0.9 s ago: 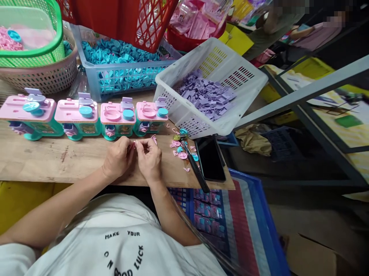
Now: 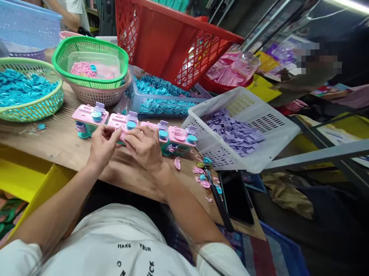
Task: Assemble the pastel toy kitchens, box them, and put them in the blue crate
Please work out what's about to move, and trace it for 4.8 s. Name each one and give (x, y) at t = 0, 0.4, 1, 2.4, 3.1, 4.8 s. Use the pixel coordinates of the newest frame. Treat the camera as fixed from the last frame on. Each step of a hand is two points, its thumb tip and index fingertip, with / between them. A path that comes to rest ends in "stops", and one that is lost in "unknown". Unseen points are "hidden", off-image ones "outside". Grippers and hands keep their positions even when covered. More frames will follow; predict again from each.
small pink toy sink bowl: (121, 133) (119, 118) hidden (118, 119) stops
small pink toy sink bowl: (178, 163) (178, 163) (178, 163) (165, 165) (167, 160) (77, 116)
left hand: (123, 128)/(116, 132) (113, 126)/(118, 127) (116, 129)/(121, 125) (175, 163)/(168, 162) (174, 160)/(167, 160) unknown
right hand: (124, 140)/(123, 141) (117, 126)/(119, 129) (125, 125)/(120, 122) (182, 159)/(181, 157) (178, 158)/(181, 159) (81, 118)/(83, 122)

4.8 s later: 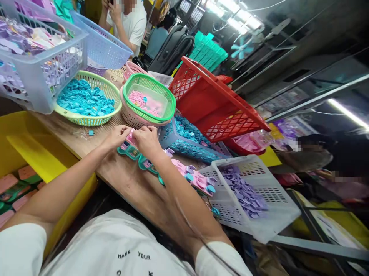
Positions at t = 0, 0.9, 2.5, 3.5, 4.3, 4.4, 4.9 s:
small pink toy sink bowl: (131, 136) (136, 130) (157, 133) hidden hidden hidden hidden
blue rectangular toy part: hidden hidden hidden (192, 115) (197, 109) (197, 109) (193, 113)
right hand: (133, 138)/(131, 140) (136, 139)/(135, 142) (193, 129)/(188, 127) (202, 121)/(200, 116) (196, 125)/(195, 124) (198, 124)/(196, 124) (196, 123)/(192, 128)

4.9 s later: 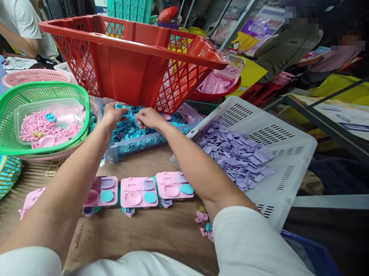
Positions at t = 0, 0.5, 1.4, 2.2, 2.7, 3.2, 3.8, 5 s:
blue rectangular toy part: (121, 108) (116, 101) hidden (110, 93) (106, 91) (113, 95) (113, 96) (167, 234)
left hand: (130, 108)/(126, 105) (119, 98)/(117, 98) unknown
right hand: (133, 117)/(133, 125) (124, 138)/(117, 133) (129, 126)/(123, 120) (127, 127)/(125, 127) (125, 137)/(122, 138) (151, 124)/(148, 123) (118, 138)/(112, 131) (183, 226)/(182, 213)

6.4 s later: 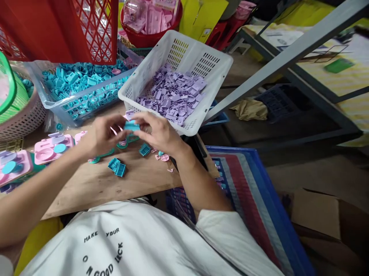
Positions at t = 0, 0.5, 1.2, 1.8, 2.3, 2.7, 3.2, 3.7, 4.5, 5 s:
blue rectangular toy part: (132, 126) (121, 117) (119, 120) (121, 125) stops
blue rectangular toy part: (145, 150) (145, 150) (145, 150) (141, 154) (69, 124) (78, 138) (83, 140) (80, 142) stops
blue rectangular toy part: (115, 165) (115, 165) (115, 165) (115, 165) (115, 165) (115, 165) (115, 165) (114, 169) (28, 139) outside
left hand: (131, 134)/(127, 131) (118, 115)/(112, 119) (121, 120)/(111, 121) (100, 120)/(97, 122) (70, 129)/(72, 132) (75, 137)/(77, 140) (79, 137)/(78, 139) (39, 147)/(46, 148) (4, 145)/(25, 146) outside/(22, 146)
right hand: (133, 133)/(129, 124) (117, 118)/(114, 112) (118, 120)/(115, 116) (143, 156)/(142, 155) (77, 127)/(83, 122) (86, 138)/(84, 134) (86, 140)/(84, 137) (121, 180)/(112, 172) (22, 153)/(12, 139) (6, 152)/outside

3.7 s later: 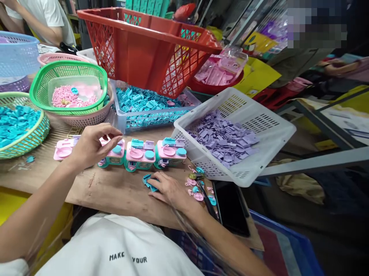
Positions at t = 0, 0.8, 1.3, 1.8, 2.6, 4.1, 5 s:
blue rectangular toy part: (148, 180) (111, 127) (92, 121) (100, 127) (105, 138) hidden hidden
blue rectangular toy part: (153, 187) (153, 187) (153, 187) (153, 187) (153, 187) (77, 132) (63, 144)
left hand: (123, 138)/(122, 140) (109, 127)/(107, 132) (102, 122)/(104, 130) (101, 121)/(100, 131) (105, 137)/(101, 138) (72, 123)/(76, 133) (64, 147)/(61, 145)
right hand: (150, 195)/(146, 183) (108, 136)/(106, 124) (106, 133)/(96, 118) (101, 133)/(104, 131) (106, 142)/(109, 137) (79, 144)/(85, 138) (66, 148)/(69, 148)

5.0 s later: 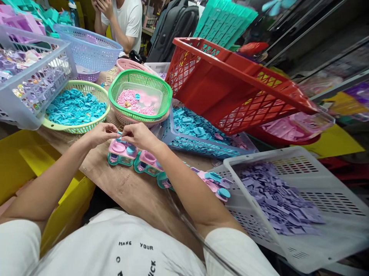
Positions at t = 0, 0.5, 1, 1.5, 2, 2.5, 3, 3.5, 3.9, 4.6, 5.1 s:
large red plastic basket: (234, 88) (234, 88) (255, 57) (263, 60) (250, 61) (238, 63) (248, 62) (251, 61) (264, 58) (329, 78) (329, 78)
bunch of clear plastic parts: hidden hidden hidden hidden (231, 46) (223, 51) (226, 50) (221, 62) (240, 59) outside outside
clear plastic part: hidden hidden hidden hidden hidden hidden hidden (231, 109) (242, 102) (278, 183) (344, 203)
left hand: (126, 139)/(118, 135) (123, 134)/(116, 128) (186, 110)/(170, 107) (230, 61)/(218, 60) (218, 75)/(225, 58) (211, 84)/(220, 67) (216, 79)/(217, 74) (209, 91)/(210, 83) (231, 74)/(226, 73) outside/(323, 71) outside/(331, 205)
right hand: (121, 139)/(122, 139) (128, 137)/(129, 129) (277, 75)/(313, 46) (234, 119)/(233, 121) (242, 112)/(233, 117) (223, 123)/(227, 106) (249, 107)/(246, 92) (228, 117)/(224, 120) (242, 103)/(240, 107) (281, 186)/(288, 189) outside/(360, 184)

